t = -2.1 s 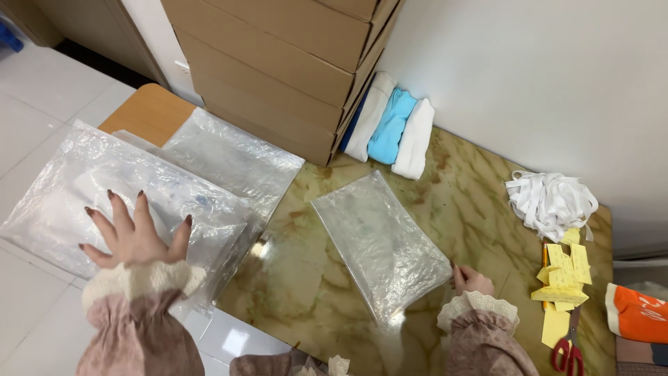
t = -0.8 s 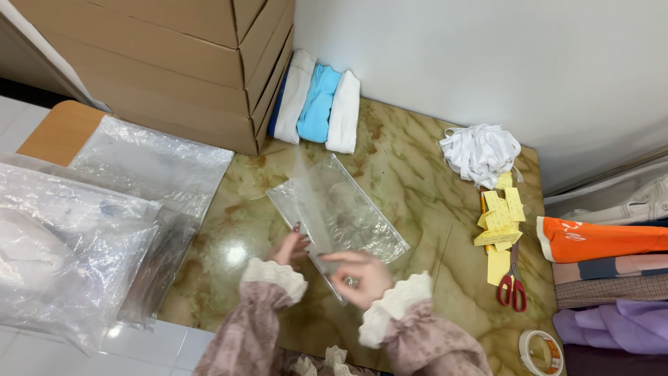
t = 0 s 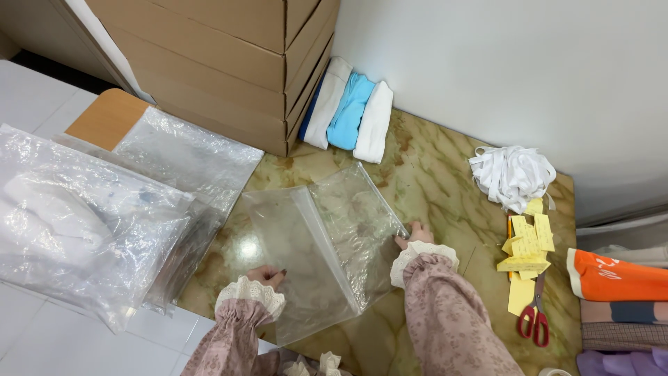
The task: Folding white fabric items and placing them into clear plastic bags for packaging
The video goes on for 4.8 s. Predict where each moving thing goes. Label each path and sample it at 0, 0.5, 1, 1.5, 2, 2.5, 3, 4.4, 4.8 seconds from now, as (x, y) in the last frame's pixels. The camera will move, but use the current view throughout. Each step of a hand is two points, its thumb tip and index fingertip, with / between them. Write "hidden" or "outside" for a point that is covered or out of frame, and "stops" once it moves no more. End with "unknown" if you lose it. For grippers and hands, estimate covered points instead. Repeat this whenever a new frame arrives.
clear plastic zip bag: (324, 251) (335, 247) (465, 229) (449, 227) (435, 229) (426, 219) (414, 217) stops
left hand: (284, 272)/(284, 277) (293, 260)/(294, 264) (439, 142)/(442, 128) (384, 241)/(371, 238) (368, 254)/(369, 260) (354, 225)/(355, 231) (382, 270)/(376, 278) (416, 303)/(407, 316) (402, 300)/(396, 309)
right hand: (395, 237)/(409, 226) (419, 255)/(416, 253) (517, 308)/(512, 316) (420, 269)/(414, 271) (395, 267)/(382, 273) (433, 301)/(425, 302) (400, 291)/(396, 288) (410, 306)/(407, 318) (408, 305)/(407, 317)

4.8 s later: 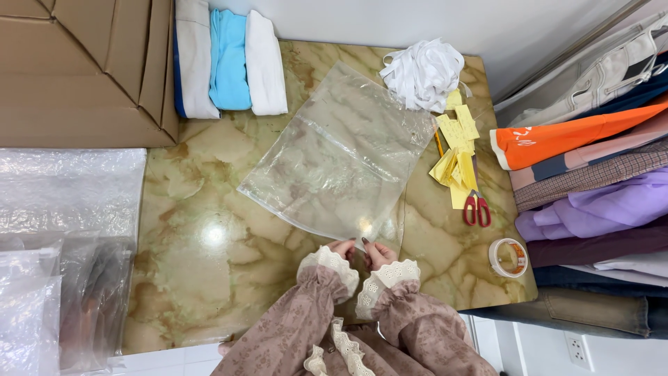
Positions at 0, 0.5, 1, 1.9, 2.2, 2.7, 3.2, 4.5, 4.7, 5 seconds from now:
clear plastic zip bag: (341, 155) (343, 163) (337, 167) (333, 164) (331, 165) (335, 176) (334, 178) (332, 188) (325, 199) (318, 202)
left hand: (357, 241)/(355, 250) (297, 248)/(296, 241) (290, 243)/(290, 227) (282, 242)/(280, 229) (274, 236)/(272, 225) (259, 231)/(257, 223) (252, 233)/(249, 228) (276, 256)/(281, 236) (262, 253)/(270, 235) (253, 251)/(258, 235)
right hand: (364, 243)/(366, 255) (380, 248)/(387, 259) (333, 231)/(348, 232) (306, 233)/(311, 233) (301, 234)/(306, 237) (302, 245)/(311, 248) (297, 250)/(309, 254) (286, 256)/(300, 259) (298, 236)/(301, 232) (383, 180)/(389, 169)

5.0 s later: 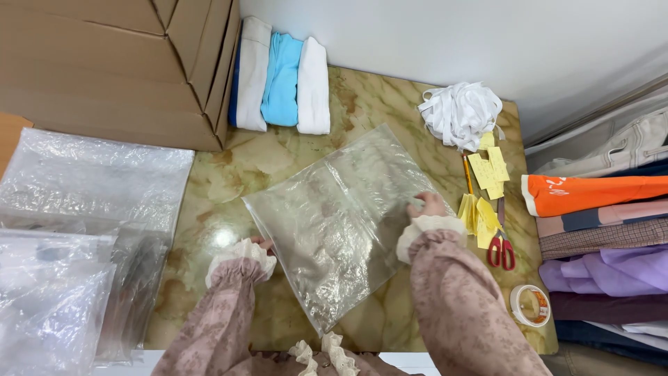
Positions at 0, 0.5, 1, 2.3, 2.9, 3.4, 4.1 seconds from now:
clear plastic zip bag: (344, 221) (344, 223) (340, 220) (370, 218) (418, 210) (423, 207) (423, 188)
left hand: (279, 261)/(284, 246) (285, 255)/(283, 246) (282, 244)/(275, 244) (285, 258)/(276, 253) (349, 233)/(338, 232) (355, 223)/(343, 225) (350, 209)/(331, 218)
right hand: (408, 208)/(415, 198) (447, 222)/(454, 214) (435, 212)/(443, 203) (470, 212)/(472, 208) (470, 214)/(482, 203) (354, 232)/(371, 226) (437, 186)/(431, 201)

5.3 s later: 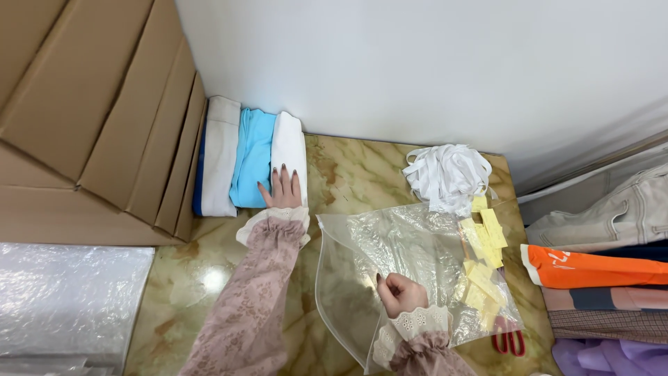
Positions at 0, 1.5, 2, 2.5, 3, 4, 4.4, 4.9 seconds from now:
clear plastic zip bag: (412, 277) (413, 289) (415, 295) (414, 294) (412, 297) (409, 316) (388, 318) (331, 349)
folded white fabric: (289, 159) (275, 347) (281, 358) (298, 362) (284, 374) (335, 360) (352, 325) (361, 319)
left hand: (291, 176)/(295, 174) outside/(291, 371) (302, 346)/(266, 333) (299, 354)/(264, 341) (294, 363)/(264, 343) (338, 330)/(331, 304) (361, 325)/(343, 294) (357, 303)/(355, 284)
right hand: (379, 278)/(391, 301) (368, 297)/(377, 310) (367, 303)/(377, 312) (364, 306)/(372, 312) (359, 307)/(367, 312) (351, 336)/(363, 349) (322, 368)/(331, 374) outside

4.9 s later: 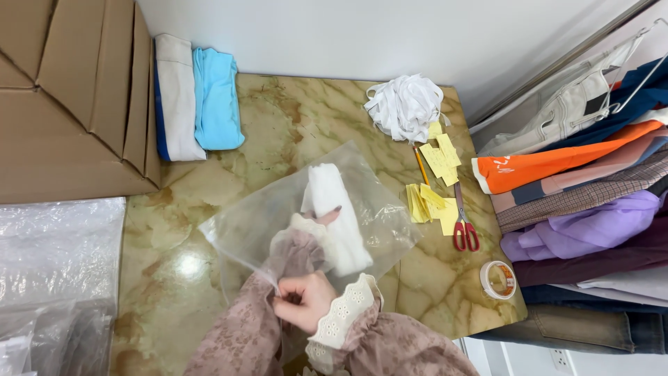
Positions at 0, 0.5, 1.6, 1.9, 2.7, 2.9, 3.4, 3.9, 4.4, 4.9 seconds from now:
clear plastic zip bag: (313, 240) (306, 236) (293, 250) (299, 246) (285, 235) (281, 234) (278, 224) (274, 226) (288, 231) (285, 237)
folded white fabric: (337, 219) (363, 192) (350, 197) stops
left hand: (333, 221)/(330, 208) (365, 192)/(357, 195) (164, 260)/(173, 268) (192, 240)/(190, 244) (188, 203)/(189, 208) (186, 214)/(189, 219) (216, 306)/(220, 310) (227, 336)/(230, 341) (211, 285)/(218, 297) (215, 307)/(219, 314)
right hand: (275, 300)/(284, 313) (279, 308)/(302, 317) (238, 324)/(250, 314) (238, 286)/(241, 276) (184, 194)/(186, 194) (179, 191)/(182, 190) (189, 162)/(191, 163) (187, 159)/(188, 157) (303, 242)/(306, 215) (284, 241)/(293, 208)

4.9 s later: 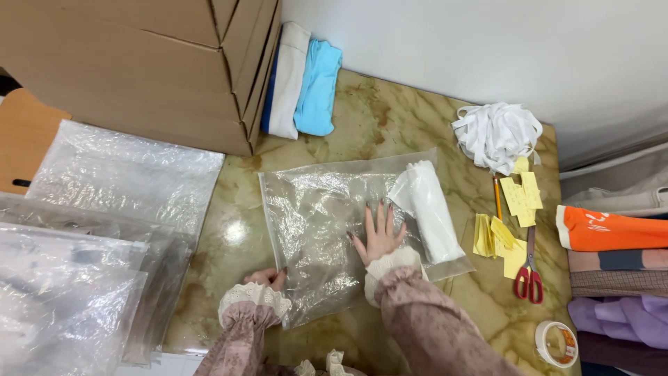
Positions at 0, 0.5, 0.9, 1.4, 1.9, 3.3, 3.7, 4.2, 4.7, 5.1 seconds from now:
clear plastic zip bag: (357, 232) (363, 232) (358, 236) (382, 223) (422, 211) (348, 259) (317, 265) (265, 260) (234, 282) (226, 272)
folded white fabric: (429, 211) (429, 211) (429, 211) (429, 211) (428, 203) (356, 254) (324, 256) (272, 251) (240, 263) (244, 239)
left hand: (285, 274)/(285, 283) (289, 280)/(287, 297) (288, 283)/(289, 293) (362, 255)/(362, 267) (477, 258)/(471, 248) (342, 285)/(319, 276) (309, 297)/(295, 285) (248, 305)/(226, 298) (227, 308)/(195, 292) (260, 274)/(222, 250)
right hand: (351, 235)/(369, 207) (340, 219)/(352, 192) (362, 252)/(375, 225) (399, 221)/(389, 220) (465, 223)/(461, 222) (379, 248)/(384, 255) (350, 242)/(355, 247) (306, 239)/(310, 239) (268, 279)/(272, 280) (245, 242)/(253, 205)

